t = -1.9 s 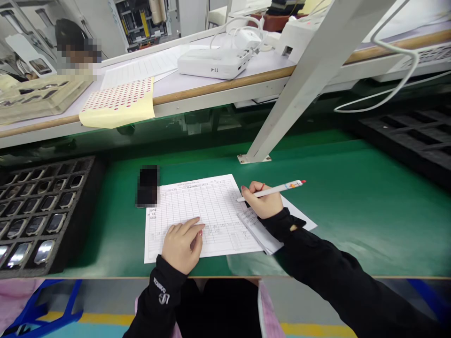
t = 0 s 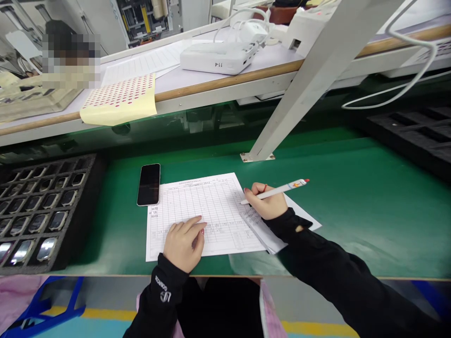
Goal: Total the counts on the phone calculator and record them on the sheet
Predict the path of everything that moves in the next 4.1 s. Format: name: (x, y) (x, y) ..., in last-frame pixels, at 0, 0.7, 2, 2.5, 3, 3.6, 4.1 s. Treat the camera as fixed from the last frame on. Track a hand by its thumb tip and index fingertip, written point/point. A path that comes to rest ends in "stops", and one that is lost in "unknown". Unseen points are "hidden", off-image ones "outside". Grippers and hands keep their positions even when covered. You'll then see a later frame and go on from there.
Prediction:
white pen with red tip: (276, 192) (279, 194) (236, 180) (212, 199) (207, 220) (206, 227) (206, 228)
printed record sheet: (203, 216) (203, 216) (202, 221) (210, 198) (211, 194) stops
small handwritten note paper: (273, 226) (273, 226) (247, 211) (249, 184) stops
left hand: (199, 232)/(208, 225) (200, 232)/(208, 226) (182, 252)/(158, 220) (198, 236)/(176, 212) (182, 242)/(181, 225) (182, 244)/(185, 224) (182, 244)/(185, 225)
right hand: (245, 191)/(261, 200) (247, 181)/(246, 185) (215, 174)/(218, 184) (190, 191)/(186, 196) (182, 218)/(198, 227) (184, 223)/(198, 234) (187, 225)/(198, 236)

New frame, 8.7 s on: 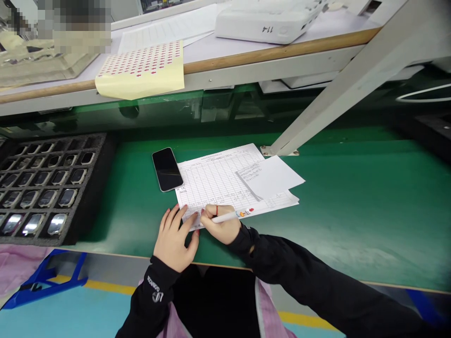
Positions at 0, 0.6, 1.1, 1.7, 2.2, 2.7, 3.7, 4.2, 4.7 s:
white pen with red tip: (225, 217) (227, 216) (225, 216) (247, 204) (290, 171) (277, 183) (263, 169) (273, 170) (265, 169)
small handwritten note paper: (269, 177) (269, 177) (269, 177) (269, 177) (264, 179) (248, 186) stops
right hand: (205, 213)/(217, 223) (203, 211)/(218, 222) (203, 213)/(218, 222) (214, 193)/(224, 204) (272, 160)/(271, 151) (261, 169)/(259, 164) (245, 163)/(254, 173) (251, 160)/(260, 173) (247, 156)/(239, 166)

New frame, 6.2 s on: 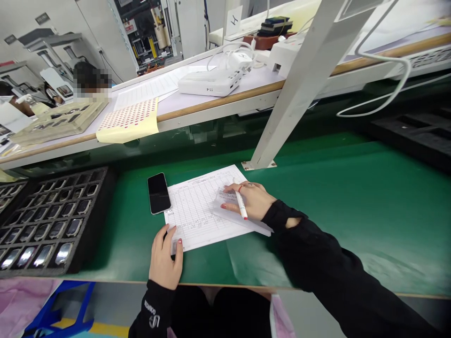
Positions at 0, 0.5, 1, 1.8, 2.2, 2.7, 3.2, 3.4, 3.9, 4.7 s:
white pen with red tip: (240, 199) (239, 202) (225, 217) (222, 194) (221, 189) (222, 199) (221, 207) (222, 207) (220, 207) (219, 204)
black smartphone: (159, 192) (159, 192) (159, 192) (159, 192) (159, 192) (153, 195) (166, 204) (169, 205) (169, 205) (157, 211)
printed record sheet: (210, 207) (211, 209) (204, 212) (202, 216) (209, 221) stops
small handwritten note paper: (236, 208) (234, 213) (224, 213) (221, 194) (223, 190) (223, 200) stops
left hand: (178, 242)/(176, 228) (178, 242)/(173, 226) (174, 240)/(168, 225) (174, 241)/(168, 226) (157, 231)/(151, 219) (162, 207)/(149, 191) (173, 217)/(161, 196) (181, 218)/(166, 199) (172, 220)/(152, 203) (165, 228)/(141, 213)
right hand: (223, 205)/(224, 193) (223, 200)/(224, 197) (211, 220)/(212, 207) (208, 205)/(209, 188) (209, 197)/(211, 182) (210, 206)/(209, 191) (211, 216)/(204, 199) stops

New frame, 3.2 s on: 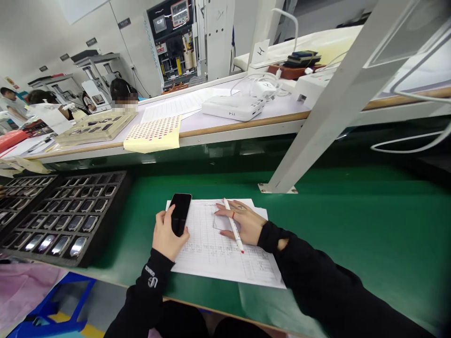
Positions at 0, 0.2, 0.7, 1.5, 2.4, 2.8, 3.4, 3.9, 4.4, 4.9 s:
black smartphone: (178, 214) (182, 216) (182, 216) (168, 219) (168, 219) (168, 219) (168, 219) (168, 219) (167, 220) (166, 211)
left hand: (183, 227)/(174, 205) (191, 230)/(178, 209) (182, 231)/(165, 211) (174, 237)/(153, 219) (153, 214)/(153, 201) (161, 209)/(159, 198) (162, 207)/(161, 197) (167, 220)/(162, 199) (160, 204)/(158, 196) (174, 219)/(159, 196)

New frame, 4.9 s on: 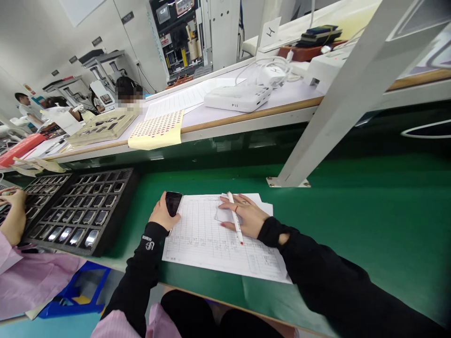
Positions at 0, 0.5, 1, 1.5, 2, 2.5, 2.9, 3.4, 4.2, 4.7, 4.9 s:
black smartphone: (171, 207) (169, 203) (167, 202) (167, 202) (168, 202) (168, 202) (168, 202) (167, 202) (163, 207) (145, 209) (123, 201)
left hand: (179, 214)/(164, 192) (175, 208)/(161, 192) (174, 206)/(158, 194) (174, 205)/(156, 193) (174, 205)/(163, 196) (174, 205)/(160, 192) (174, 205)/(157, 191) (174, 206)/(156, 192) (169, 216)/(154, 205) (146, 218)/(134, 211) (130, 213)/(110, 202)

